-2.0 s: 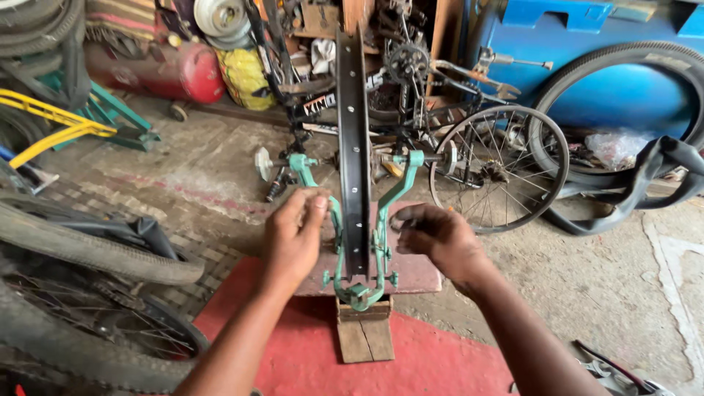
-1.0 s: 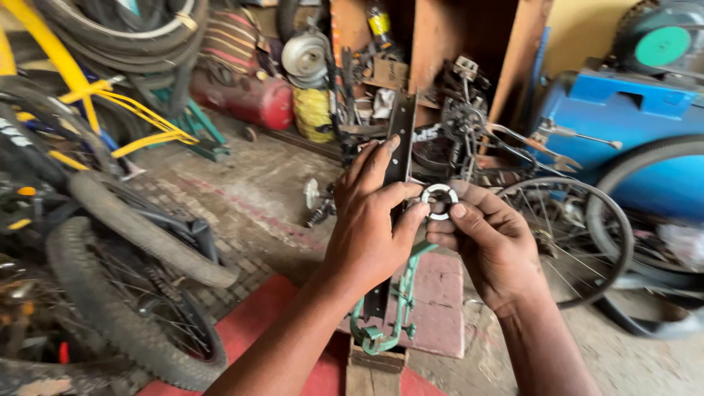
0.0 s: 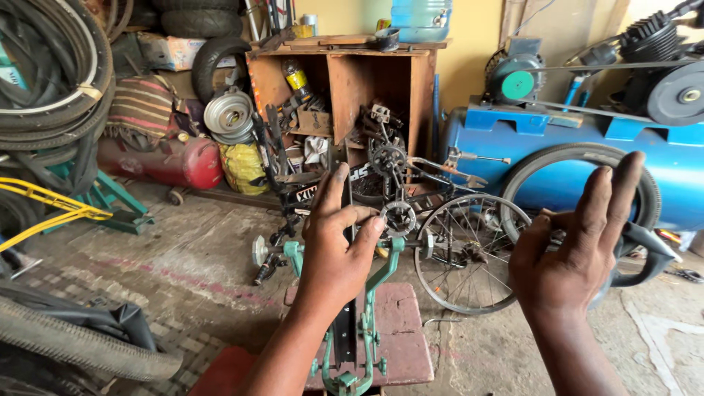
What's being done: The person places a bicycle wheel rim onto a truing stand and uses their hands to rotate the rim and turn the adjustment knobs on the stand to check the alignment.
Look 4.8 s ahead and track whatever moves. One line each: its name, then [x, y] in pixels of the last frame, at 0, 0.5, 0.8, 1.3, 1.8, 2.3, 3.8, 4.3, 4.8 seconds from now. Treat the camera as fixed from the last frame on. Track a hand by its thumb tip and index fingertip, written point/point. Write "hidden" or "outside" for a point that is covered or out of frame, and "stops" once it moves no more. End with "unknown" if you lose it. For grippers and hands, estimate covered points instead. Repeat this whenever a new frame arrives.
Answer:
black spoked bicycle wheel rim: [345, 215] [345, 215] [345, 215] [345, 215] [345, 215] [345, 215] [335, 247] stops
round silver spoke wrench: [397, 218] [432, 233] [426, 235] [432, 225] [426, 222] [426, 238] hidden hidden [349, 333]
left hand: [380, 220]/[375, 216] [417, 238]/[412, 228] [418, 239]/[426, 215] [417, 224]/[419, 216] [412, 227]/[419, 205] [405, 236]/[417, 213] [340, 374]/[339, 362] stops
right hand: [546, 213]/[609, 167] [439, 241]/[432, 220] [448, 236]/[442, 225] [446, 234]/[429, 228] [446, 238]/[440, 212] [441, 245]/[430, 223] [352, 344]/[350, 328] [348, 343]/[343, 335] [355, 338]/[347, 321]

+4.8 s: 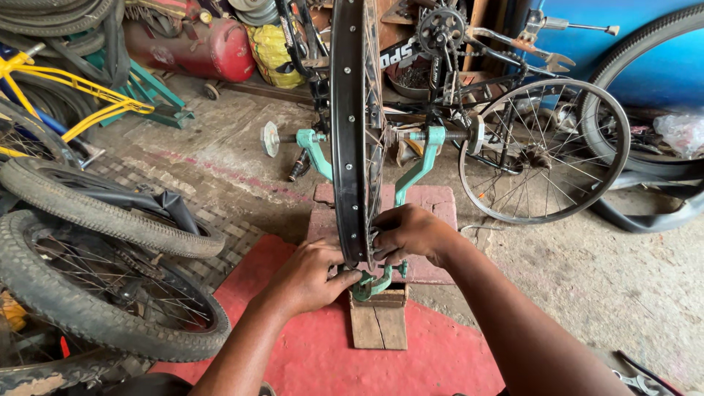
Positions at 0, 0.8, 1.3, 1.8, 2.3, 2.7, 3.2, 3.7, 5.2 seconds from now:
left hand: [358, 277]/[363, 264] [358, 279]/[361, 267] [357, 279]/[355, 270] [361, 277]/[358, 266] [364, 268]/[361, 266] stops
right hand: [380, 243]/[373, 225] [373, 252]/[370, 234] [363, 250]/[361, 241] [373, 241]/[380, 240] [379, 238]/[383, 237] [388, 236]/[381, 230] [380, 243]/[381, 238] [377, 239]/[379, 247] [379, 244]/[369, 235]

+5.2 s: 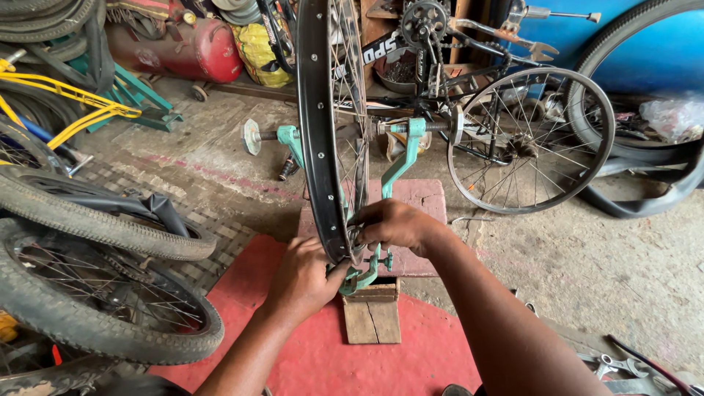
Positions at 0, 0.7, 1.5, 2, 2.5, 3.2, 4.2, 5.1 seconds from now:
round silver spoke wrench: [356, 236] [359, 245] [366, 228] [366, 231] [366, 234] hidden hidden [377, 221]
right hand: [364, 239]/[353, 231] [355, 243]/[351, 240] [368, 237]/[365, 222] [360, 243]/[354, 235] [369, 230]/[363, 217] [362, 247]/[357, 233] [367, 233]/[365, 227] [378, 220]/[380, 218]

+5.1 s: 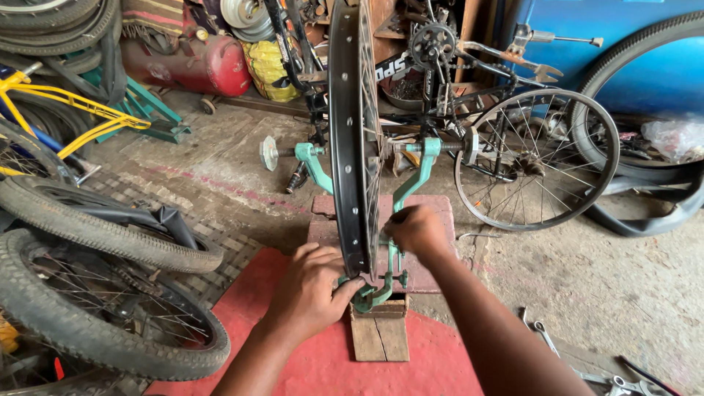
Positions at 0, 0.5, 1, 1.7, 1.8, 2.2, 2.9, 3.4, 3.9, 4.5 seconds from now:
round silver spoke wrench: [385, 233] [373, 246] hidden hidden hidden hidden [382, 241] [377, 259] hidden hidden
right hand: [386, 232]/[388, 231] [374, 240]/[372, 233] [371, 247]/[381, 244] [361, 253]/[355, 238] [362, 254]/[356, 241] [374, 254]/[376, 240] [379, 237]/[379, 236] [367, 243]/[369, 240] [370, 246]/[382, 245] [368, 249]/[358, 244]

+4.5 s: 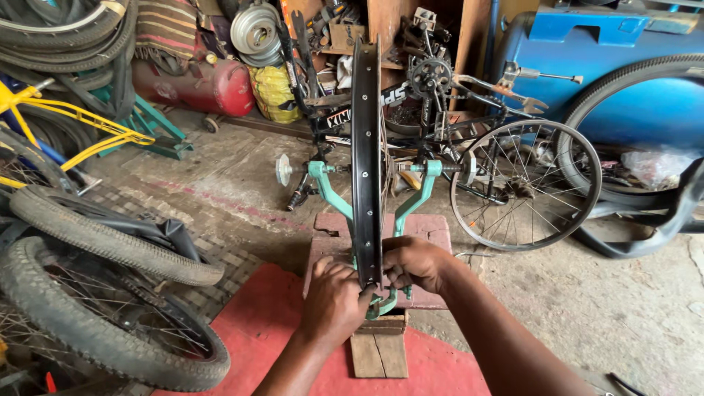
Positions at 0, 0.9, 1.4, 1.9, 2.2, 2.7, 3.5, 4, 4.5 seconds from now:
black spoked bicycle wheel rim: [367, 165] [373, 165] [350, 168] [374, 167] [371, 167] [370, 166] [373, 173] stops
round silver spoke wrench: hidden hidden [411, 279] [416, 273] [415, 269] [418, 261] [444, 253] [514, 242] [427, 256]
left hand: [375, 286]/[369, 286] [368, 297]/[357, 270] [353, 221]/[346, 218] [336, 284]/[340, 268] [333, 275]/[338, 263] [330, 277]/[336, 263] [373, 289]/[365, 279] [372, 282]/[360, 274] [365, 295]/[358, 264]
right hand: [380, 262]/[370, 258] [399, 250]/[397, 251] [413, 267]/[415, 265] [408, 262]/[415, 272] [406, 260]/[415, 270] [410, 252]/[418, 261] [434, 246]/[441, 242] [487, 210]/[483, 195] [432, 261]/[435, 258]

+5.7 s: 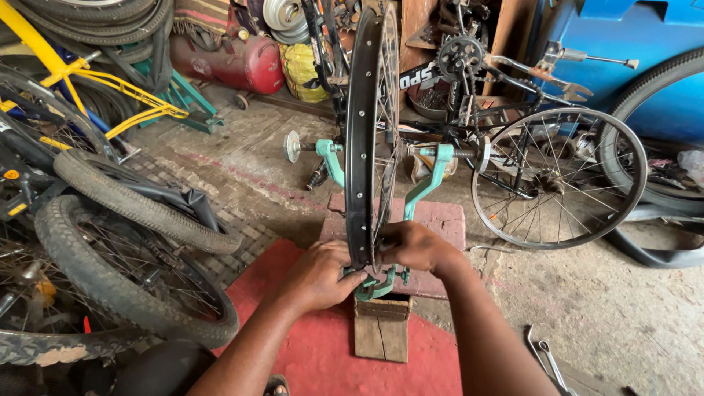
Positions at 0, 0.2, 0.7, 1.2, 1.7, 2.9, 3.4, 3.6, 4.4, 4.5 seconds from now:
right hand: [385, 255]/[377, 238] [381, 254]/[376, 243] [389, 239]/[384, 229] [391, 243]/[384, 235] [380, 245]/[389, 248] [380, 252]/[382, 244] [384, 251]/[377, 238] [390, 238]/[390, 229] [389, 242]/[382, 233] [383, 243]/[380, 235]

